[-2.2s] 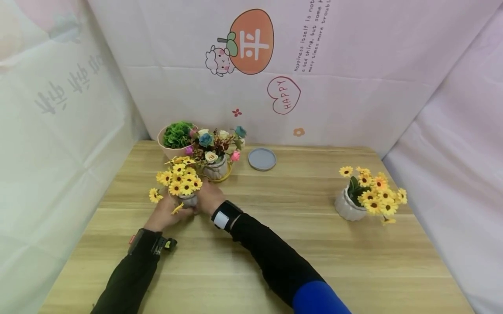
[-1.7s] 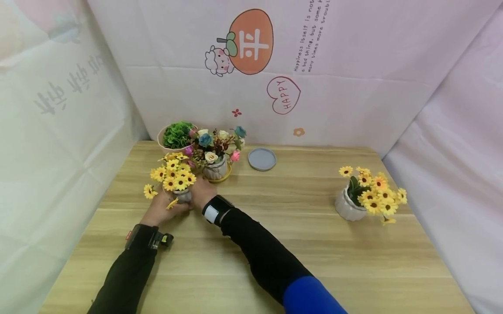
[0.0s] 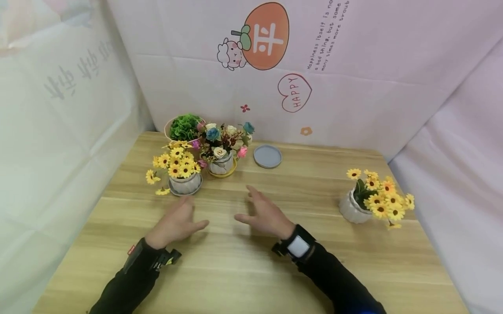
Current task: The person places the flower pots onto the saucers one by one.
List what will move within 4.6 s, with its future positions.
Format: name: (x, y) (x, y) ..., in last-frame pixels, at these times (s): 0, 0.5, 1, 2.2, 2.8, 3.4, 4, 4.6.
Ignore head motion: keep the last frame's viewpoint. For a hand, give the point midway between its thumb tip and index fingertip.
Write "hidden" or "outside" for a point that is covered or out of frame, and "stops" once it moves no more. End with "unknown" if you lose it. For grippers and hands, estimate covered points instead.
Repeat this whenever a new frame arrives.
gray saucer: (267, 156) (267, 156) (267, 156) (269, 157) (268, 158) (268, 164) (267, 175) (268, 189)
left hand: (207, 210) (238, 196) (257, 177) (272, 155) (273, 157) (273, 163) (272, 174) (272, 188)
right hand: (246, 199) (306, 209) (355, 216) (370, 191) stops

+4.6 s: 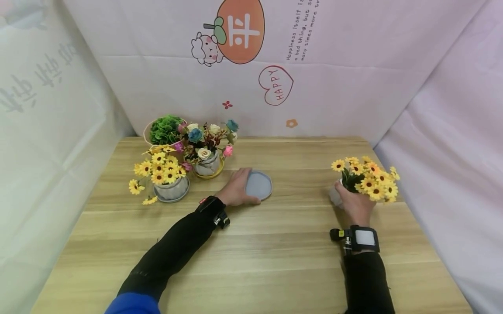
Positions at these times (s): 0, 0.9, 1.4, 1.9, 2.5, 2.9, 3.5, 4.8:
gray saucer: (257, 186) (262, 210) stops
white pot of yellow daisies: (356, 186) (355, 188) (353, 190) (345, 193) (331, 193) (330, 193) (321, 194) (303, 197)
left hand: (261, 184) (266, 209) stops
right hand: (355, 176) (354, 178) (352, 181) (344, 186) (328, 198) (327, 194) (317, 191) (297, 194)

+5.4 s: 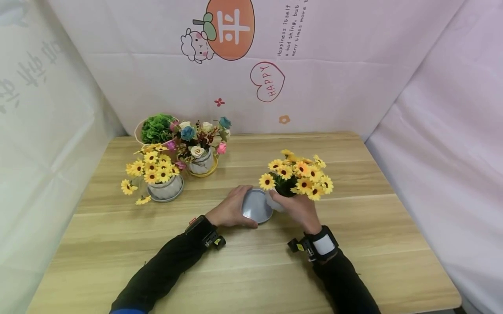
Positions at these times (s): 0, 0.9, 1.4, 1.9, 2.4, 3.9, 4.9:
gray saucer: (256, 206) (256, 219) (256, 219) (256, 217) (257, 219) (263, 178) hidden
white pot of yellow daisies: (289, 187) (263, 195) (259, 196) (261, 199) (261, 199) (266, 159) hidden
left hand: (261, 205) (265, 206) (265, 208) (263, 205) (253, 206) (264, 166) unknown
right hand: (281, 187) (257, 190) (252, 193) (253, 207) (259, 209) (268, 171) unknown

